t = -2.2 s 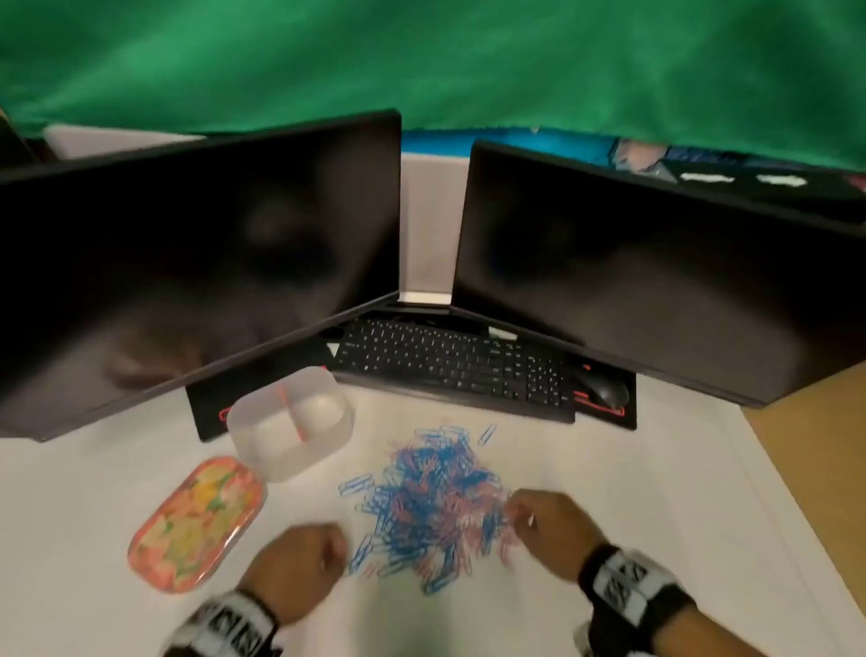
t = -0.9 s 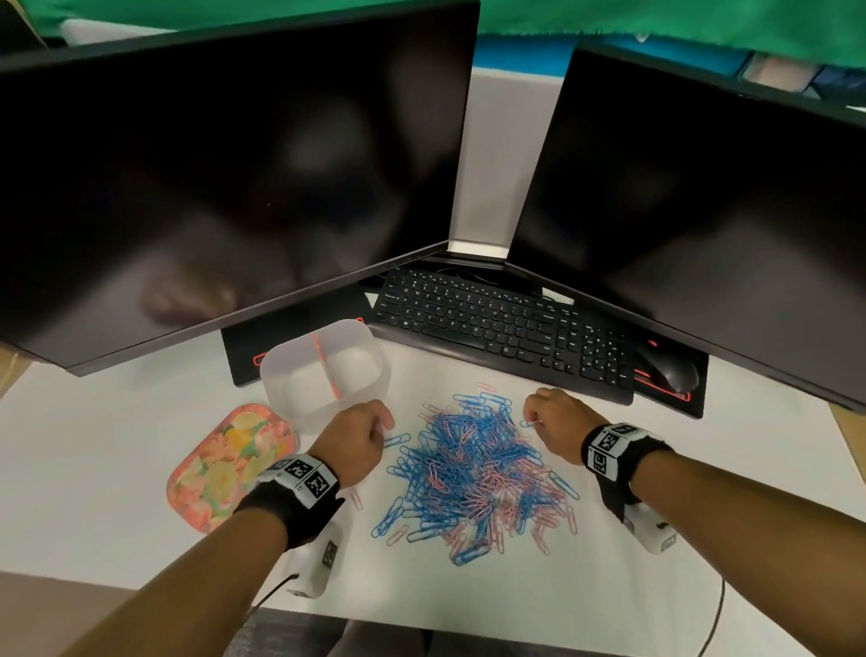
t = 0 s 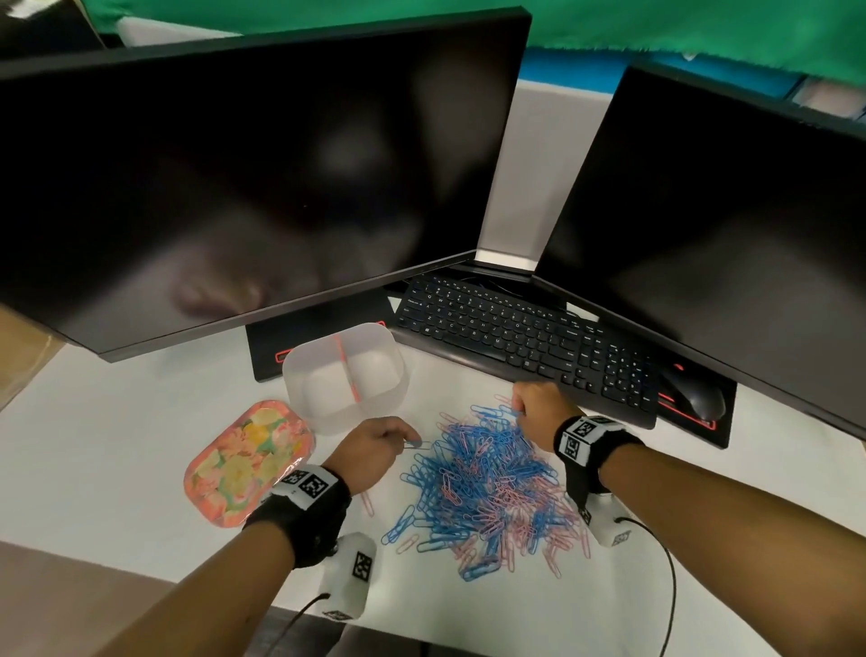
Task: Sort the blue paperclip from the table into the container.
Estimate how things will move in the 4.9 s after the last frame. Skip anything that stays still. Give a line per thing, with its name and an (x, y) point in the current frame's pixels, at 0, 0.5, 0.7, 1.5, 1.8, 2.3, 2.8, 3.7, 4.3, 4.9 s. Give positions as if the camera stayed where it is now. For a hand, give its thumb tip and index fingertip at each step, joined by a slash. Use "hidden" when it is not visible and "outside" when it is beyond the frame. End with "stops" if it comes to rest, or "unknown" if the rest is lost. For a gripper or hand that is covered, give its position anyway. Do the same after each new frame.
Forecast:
small bunch of blue paperclips: (414, 444) (393, 452) (388, 447) (320, 388) stops
left hand: (392, 440)/(416, 447) (394, 444)/(402, 442) (393, 431)/(397, 432) (311, 350)/(321, 357) (397, 415)/(414, 417) (472, 423)/(481, 415) (450, 422)/(464, 419) (436, 424)/(449, 398) (453, 407)/(470, 407) (441, 385)/(465, 383)
right hand: (538, 414)/(519, 416) (530, 419)/(517, 415) (525, 410)/(515, 417) (382, 353)/(372, 369) (509, 388)/(496, 402) (506, 416)/(494, 406) (514, 417)/(501, 406) (523, 419)/(521, 430) (528, 404)/(516, 406) (506, 406)/(494, 406)

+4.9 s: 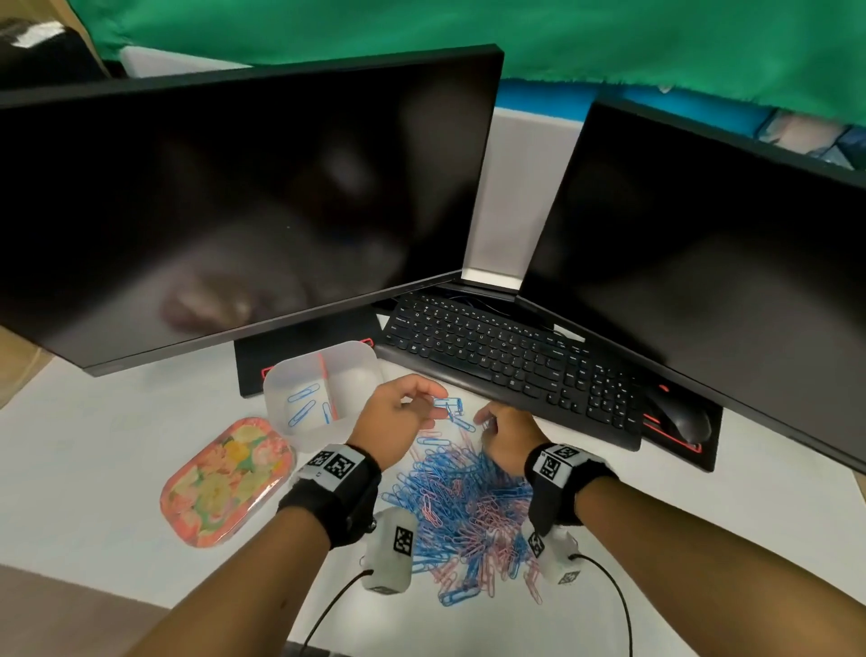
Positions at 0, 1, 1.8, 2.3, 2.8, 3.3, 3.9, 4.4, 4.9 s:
small bunch of blue paperclips: (451, 408) (459, 414) (320, 409) (300, 410) stops
small bunch of blue paperclips: hidden hidden hidden hidden (378, 571) (378, 571) (378, 571) (388, 552) (375, 530)
small bunch of blue paperclips: hidden hidden hidden hidden hidden hidden hidden (445, 589) (440, 569)
left hand: (422, 403)/(445, 402) (447, 439)/(451, 423) (389, 482)/(389, 486) (386, 524)/(386, 516) (386, 510)/(391, 507) (388, 495)/(387, 491) (369, 511)/(382, 517) (395, 548)/(377, 550) (385, 526)/(390, 523)
right hand: (490, 425)/(478, 425) (449, 414)/(450, 430) (303, 381)/(321, 393) (397, 433)/(379, 429) (415, 576)/(410, 568) (434, 560)/(416, 547) (434, 487)/(419, 485) (456, 585)/(444, 578) (455, 561)/(440, 556)

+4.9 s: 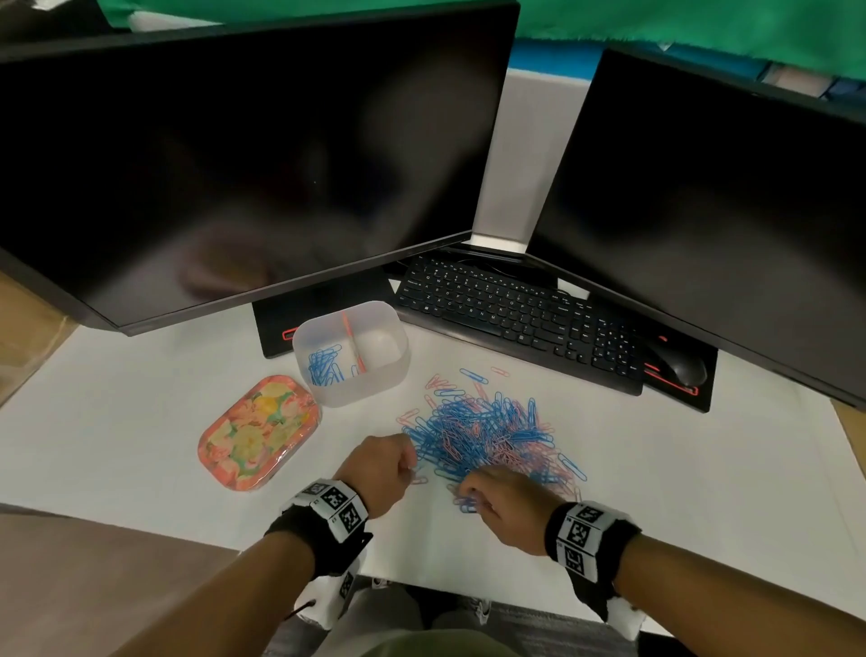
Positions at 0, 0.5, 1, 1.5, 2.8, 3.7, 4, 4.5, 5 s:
small bunch of blue paperclips: (402, 470) (390, 449) (323, 355) (322, 367) hidden hidden hidden hidden hidden
small bunch of blue paperclips: (464, 501) (460, 433) (362, 353) hidden hidden hidden hidden hidden hidden
left hand: (410, 467)/(415, 463) (402, 426)/(413, 418) (321, 321)/(335, 327) (298, 324)/(311, 322) (421, 459)/(430, 447) (431, 408)/(440, 411) (447, 411)/(443, 410) (441, 396)/(449, 398) (419, 379)/(438, 385)
right hand: (478, 493)/(463, 490) (462, 436)/(457, 439) (367, 352)/(359, 364) (338, 333)/(334, 346) (499, 501)/(484, 444) (490, 424)/(499, 422) (503, 426)/(499, 434) (509, 394)/(500, 389) (483, 387)/(475, 388)

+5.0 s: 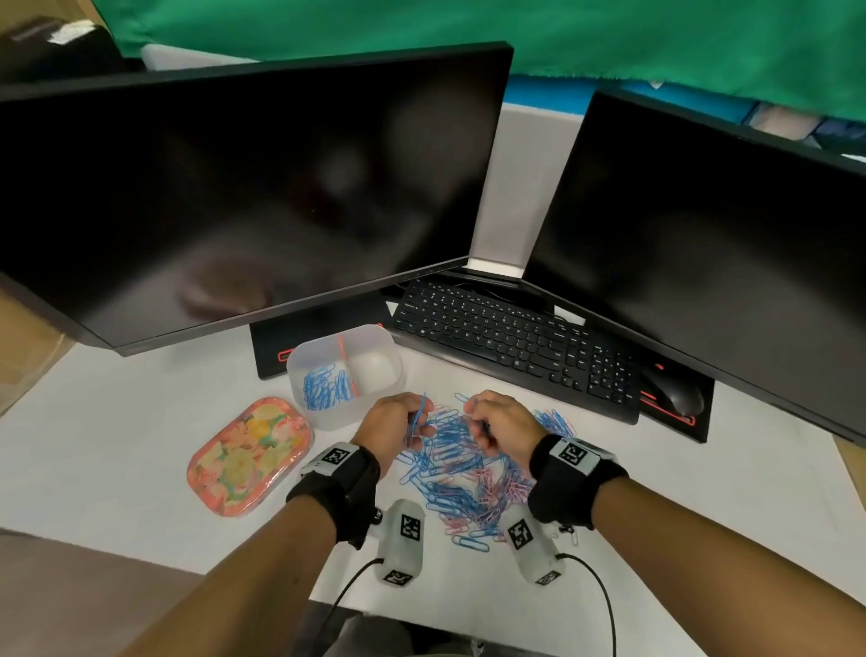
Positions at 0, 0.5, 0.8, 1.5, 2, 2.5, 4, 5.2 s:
small bunch of blue paperclips: (417, 420) (311, 354) hidden hidden hidden hidden hidden hidden
small bunch of blue paperclips: (476, 413) (372, 380) hidden hidden hidden hidden hidden hidden
left hand: (412, 405)/(431, 412) (307, 335)/(322, 345) (322, 356)/(330, 369) (340, 367)/(355, 368) (411, 472)/(410, 466) (396, 480)/(399, 483) (391, 452)/(393, 451) (402, 445)/(403, 444)
right hand: (477, 415)/(469, 416) (356, 361)/(348, 364) (354, 359)/(346, 360) (369, 356)/(351, 359) (478, 464)/(469, 474) (511, 456)/(507, 468) (504, 431)/(496, 433) (486, 416)/(490, 420)

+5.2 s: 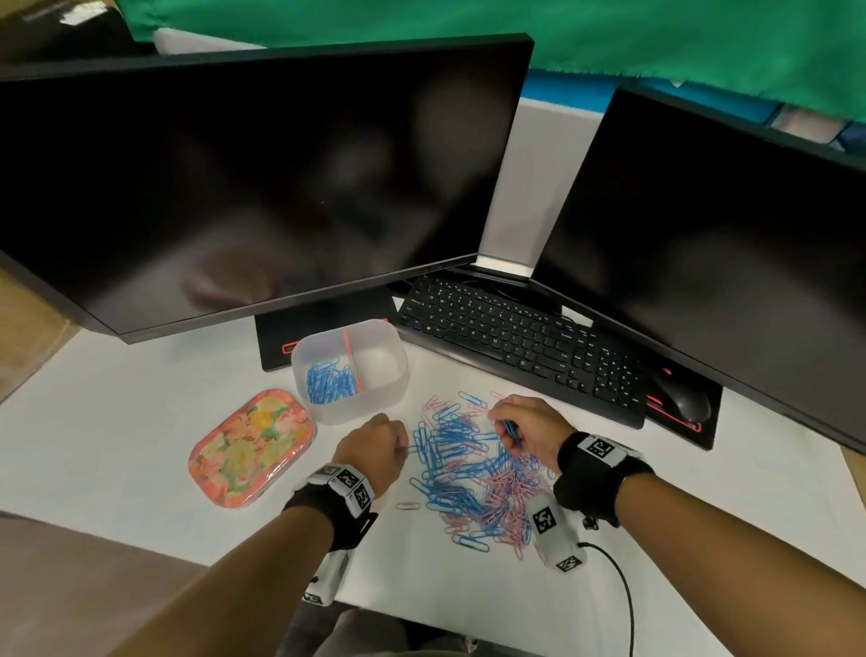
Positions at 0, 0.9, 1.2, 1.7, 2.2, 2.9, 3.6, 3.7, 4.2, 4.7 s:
pile of blue and pink paperclips: (480, 477) (480, 477) (480, 477) (480, 477) (480, 477) (509, 459) stops
small bunch of blue paperclips: hidden (339, 404) (330, 375) (327, 386) hidden hidden hidden hidden hidden hidden
small bunch of blue paperclips: (511, 432) (427, 409) (398, 390) (351, 357) hidden hidden hidden hidden hidden hidden
left hand: (405, 442)/(405, 440) (353, 379)/(357, 380) (335, 343)/(336, 345) (312, 354)/(321, 358) (369, 416)/(378, 413) (428, 486)/(433, 478) (410, 482)/(423, 478) (410, 478)/(423, 472) (417, 453)/(426, 465) (432, 476)/(433, 475)
right hand: (491, 415)/(495, 420) (406, 391)/(403, 395) (376, 371)/(372, 374) (335, 349)/(327, 345) (426, 363)/(412, 359) (465, 569)/(451, 520) (468, 553)/(467, 541) (465, 549)/(458, 538) (491, 489)/(474, 492) (477, 495)/(462, 491)

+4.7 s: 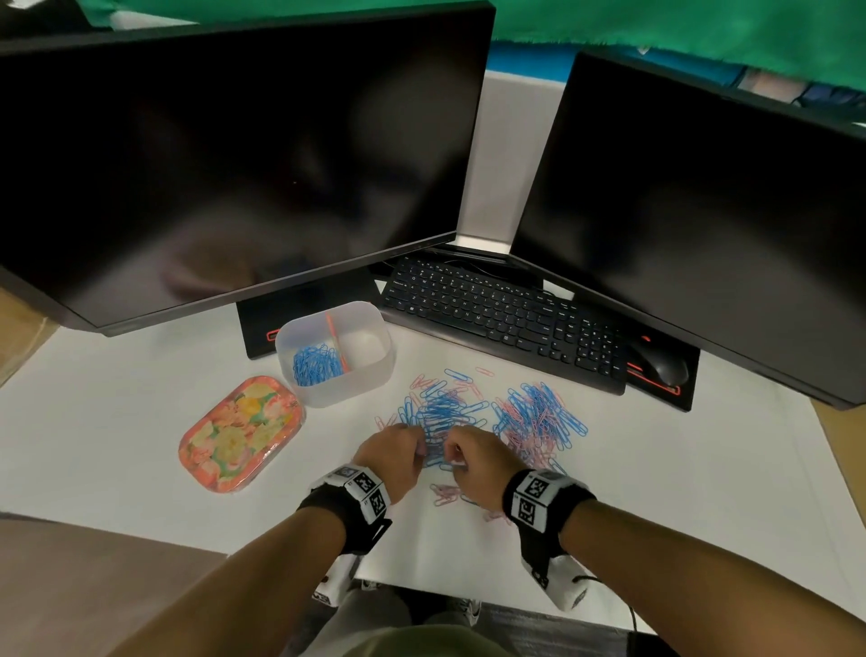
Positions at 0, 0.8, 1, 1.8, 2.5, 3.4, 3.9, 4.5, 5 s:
small bunch of blue paperclips: hidden (395, 429) (392, 409) hidden hidden hidden hidden hidden hidden
small bunch of blue paperclips: (469, 461) (467, 459) (460, 441) hidden hidden hidden hidden hidden hidden
left hand: (421, 450)/(423, 450) (404, 437)/(412, 430) (388, 422)/(404, 416) (302, 335)/(313, 337) (393, 426)/(407, 419) (401, 427)/(406, 427) (393, 403)/(402, 406) (390, 408)/(391, 405) (378, 408)/(390, 406)
right hand: (465, 466)/(451, 462) (458, 440)/(453, 454) (448, 428)/(444, 437) (340, 329)/(330, 335) (443, 475)/(443, 480) (447, 445)/(440, 449) (443, 419)/(433, 416) (425, 421)/(418, 407) (436, 401)/(425, 410)

